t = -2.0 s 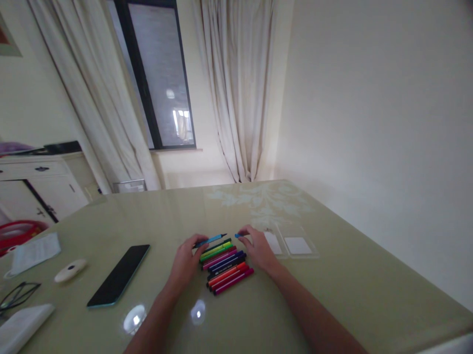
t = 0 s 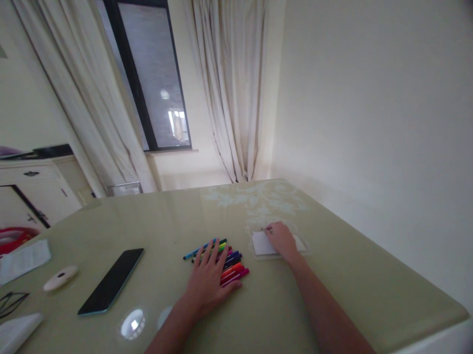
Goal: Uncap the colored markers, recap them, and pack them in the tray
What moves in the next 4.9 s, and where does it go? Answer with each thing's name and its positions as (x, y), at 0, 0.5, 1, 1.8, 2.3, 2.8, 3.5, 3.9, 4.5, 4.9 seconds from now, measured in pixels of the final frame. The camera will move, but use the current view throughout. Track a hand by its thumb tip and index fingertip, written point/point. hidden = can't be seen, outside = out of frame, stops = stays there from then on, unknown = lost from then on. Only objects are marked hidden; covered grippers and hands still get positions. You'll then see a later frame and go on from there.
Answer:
light blue marker: (198, 251) (201, 244) (204, 243) (186, 240) stops
light blue marker cap: (212, 242) (214, 238) (217, 238) (198, 232) stops
clear plastic marker tray: (279, 241) (257, 248) (255, 246) (258, 245) (256, 248) stops
magenta marker: (233, 279) (222, 274) (221, 277) (204, 261) (204, 264) (226, 258) (224, 259) (239, 244) (234, 251) (234, 255)
red marker: (230, 275) (220, 269) (218, 272) (202, 257) (181, 268) (181, 268) (181, 268) (181, 268) (181, 268) (203, 257)
orange marker: (230, 270) (220, 265) (219, 268) (203, 254) (196, 257) (181, 264) stops
black marker: (231, 264) hidden hidden hidden hidden hidden hidden (181, 261) stops
dark purple marker: (232, 260) (220, 258) (220, 259) (203, 248) hidden hidden hidden (180, 258) stops
dark blue marker: (231, 256) (220, 254) (221, 255) (203, 245) hidden hidden hidden (189, 252) (189, 252) hidden
pink marker: (218, 255) (219, 250) hidden hidden hidden (179, 255) stops
bright green marker: (214, 249) (218, 244) (218, 244) (200, 237) (183, 246) stops
neon yellow marker: (222, 246) (218, 242) (220, 242) (201, 235) (185, 243) stops
dark green marker: (221, 242) (218, 239) (220, 239) (200, 233) (184, 240) stops
left hand: (237, 279)/(228, 246) (226, 275)/(214, 241) (229, 276)/(219, 242) (215, 259)/(200, 237) (212, 259)/(210, 260) (221, 244)/(217, 244) (220, 243)/(219, 242) (235, 269)/(233, 251) (237, 271)/(241, 259) (209, 255)/(206, 259)
right hand: (267, 230)/(265, 231) (247, 239)/(245, 238) (244, 235)/(243, 235) (250, 238)/(250, 237) (249, 239)/(249, 236) (223, 247)/(222, 249) (221, 254)/(222, 251) (236, 239)/(239, 236) (235, 248)/(234, 251) (236, 239)/(234, 243)

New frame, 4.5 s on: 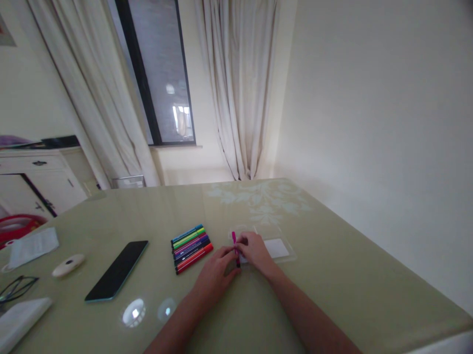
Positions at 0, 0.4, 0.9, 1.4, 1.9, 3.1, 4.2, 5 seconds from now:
red marker: (195, 259) (208, 253) (226, 256) (226, 257) (228, 252) (240, 250) hidden hidden
orange marker: (194, 256) (194, 256) (194, 256) (194, 256) (194, 256) (205, 253) (229, 252) (230, 253)
left hand: (239, 268)/(243, 257) (211, 251)/(208, 255) (221, 240)/(222, 237) (223, 240)/(215, 239) (222, 240)/(220, 241) (208, 249)/(207, 253) (219, 239)/(221, 233) (224, 242)/(227, 235)
right hand: (237, 246)/(236, 248) (238, 237)/(236, 240) (225, 244)/(226, 246) (221, 254)/(223, 250) (226, 248)/(227, 245) (239, 238)/(239, 242) (225, 247)/(228, 246) (226, 249)/(231, 246)

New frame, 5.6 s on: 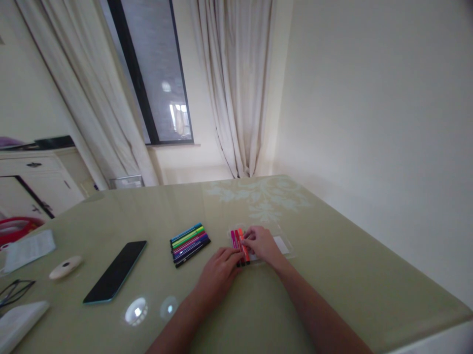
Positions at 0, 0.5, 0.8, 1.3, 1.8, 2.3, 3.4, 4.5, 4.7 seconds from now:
black marker: (193, 254) (182, 262) (207, 250) (230, 250) (247, 247) stops
dark purple marker: (191, 250) (191, 250) (191, 250) (191, 250) (191, 250) (178, 260) (251, 233) (251, 247) (251, 249)
dark blue marker: (191, 247) (191, 247) (191, 247) (191, 247) (191, 247) (191, 247) (191, 247) (201, 244) (207, 243)
left hand: (239, 267)/(248, 257) (215, 247)/(218, 243) (207, 248)/(207, 248) (226, 241)/(226, 240) (239, 267)/(250, 258) (209, 245)/(213, 241) (235, 258)/(239, 246) (196, 246)/(197, 242) (207, 242)/(207, 243)
right hand: (243, 242)/(243, 240) (243, 239)/(243, 243) (241, 235)/(241, 241) (227, 246)/(230, 244) (246, 243)/(247, 242) (246, 237)/(247, 244) (247, 231)/(249, 230) (248, 235)/(250, 240) (242, 235)/(244, 241)

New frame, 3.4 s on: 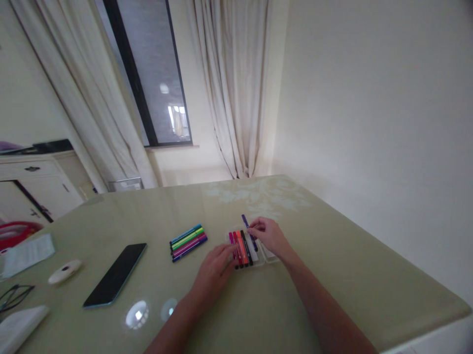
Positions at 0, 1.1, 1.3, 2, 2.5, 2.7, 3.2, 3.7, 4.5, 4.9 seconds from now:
clear plastic marker tray: (257, 247) (257, 247) (257, 247) (257, 247) (257, 246) (251, 248) (240, 250) stops
magenta marker: (233, 244) (233, 244) (233, 244) (233, 244) (231, 242) (226, 241) (214, 254) stops
red marker: (238, 250) (238, 250) (238, 250) (238, 250) (235, 242) (230, 241) (219, 252) stops
orange marker: (242, 249) (242, 249) (242, 249) (242, 249) (240, 242) (235, 243) (223, 251) stops
black marker: (247, 248) (247, 248) (247, 248) (247, 248) (244, 242) (239, 244) (227, 248) stops
dark purple marker: (250, 233) (251, 248) (250, 250) (250, 250) (249, 245) (245, 249) (232, 249) stops
dark blue marker: (190, 250) (200, 245) (206, 244) (256, 237) (254, 248) (250, 249) (236, 247) stops
pink marker: (189, 247) (189, 247) (189, 247) (189, 247) (189, 247) (189, 247) (197, 242) (216, 245) (248, 244) (244, 250)
left hand: (235, 258)/(239, 247) (196, 247)/(197, 244) (207, 243)/(207, 245) (244, 271)/(252, 252) (252, 279)/(259, 259) (237, 259)/(243, 253) (196, 243)/(195, 246) (216, 237)/(217, 235) (240, 270)/(250, 258) (242, 270)/(252, 262)
right hand: (246, 231)/(248, 231) (248, 235)/(250, 241) (242, 235)/(244, 241) (251, 235)/(254, 236) (250, 246)/(257, 245) (247, 243)/(254, 244) (240, 245)/(242, 249) (232, 241)/(232, 244) (247, 237)/(245, 240) (243, 242)/(245, 244)

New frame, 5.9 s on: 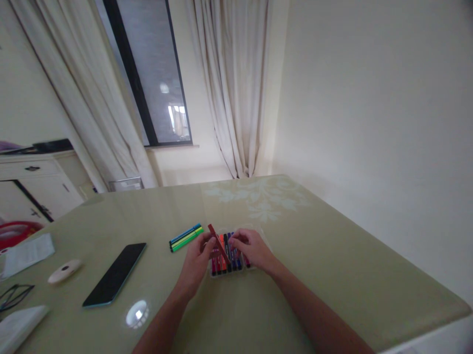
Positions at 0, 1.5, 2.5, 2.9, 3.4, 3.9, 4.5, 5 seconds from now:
brown marker: (218, 244) (248, 248) stops
bright green marker: (188, 240) (188, 240) (196, 237) (227, 250) (235, 243) (250, 249) stops
left hand: (217, 236)/(219, 236) (240, 271)/(253, 258) (199, 237)/(200, 239) (226, 243)/(227, 240) (228, 246)/(231, 238) (242, 271)/(254, 257) (239, 271)/(255, 257) (185, 245)/(185, 240)
right hand: (229, 240)/(230, 244) (247, 243)/(248, 243) (240, 236)/(242, 243) (226, 247)/(229, 245) (233, 240)/(235, 238) (245, 245)/(251, 245) (247, 244)/(252, 245) (248, 236)/(250, 241)

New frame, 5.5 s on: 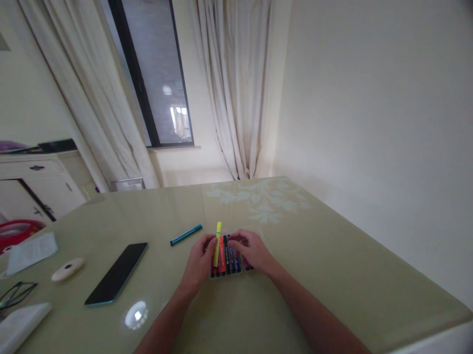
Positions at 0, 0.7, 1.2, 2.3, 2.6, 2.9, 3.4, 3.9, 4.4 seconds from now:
neon yellow marker: (217, 245) (239, 241) (257, 249) stops
dark green marker: (186, 236) (186, 236) (186, 236) (186, 236) (186, 236) (194, 238) (226, 238) (259, 237) (261, 248)
left hand: (218, 238)/(220, 239) (232, 252)/(235, 247) (251, 286)/(258, 260) (257, 287)/(262, 262) (216, 246)/(220, 236) (186, 243)/(186, 242) (222, 240)/(226, 241) (248, 268)/(253, 254) (263, 285)/(266, 263)
right hand: (229, 242)/(228, 241) (238, 234)/(239, 234) (253, 244)/(255, 244) (255, 242)/(258, 244) (255, 237)/(257, 242) (251, 235)/(253, 241) (232, 239)/(230, 242) (257, 230)/(256, 235) (259, 241)/(261, 242)

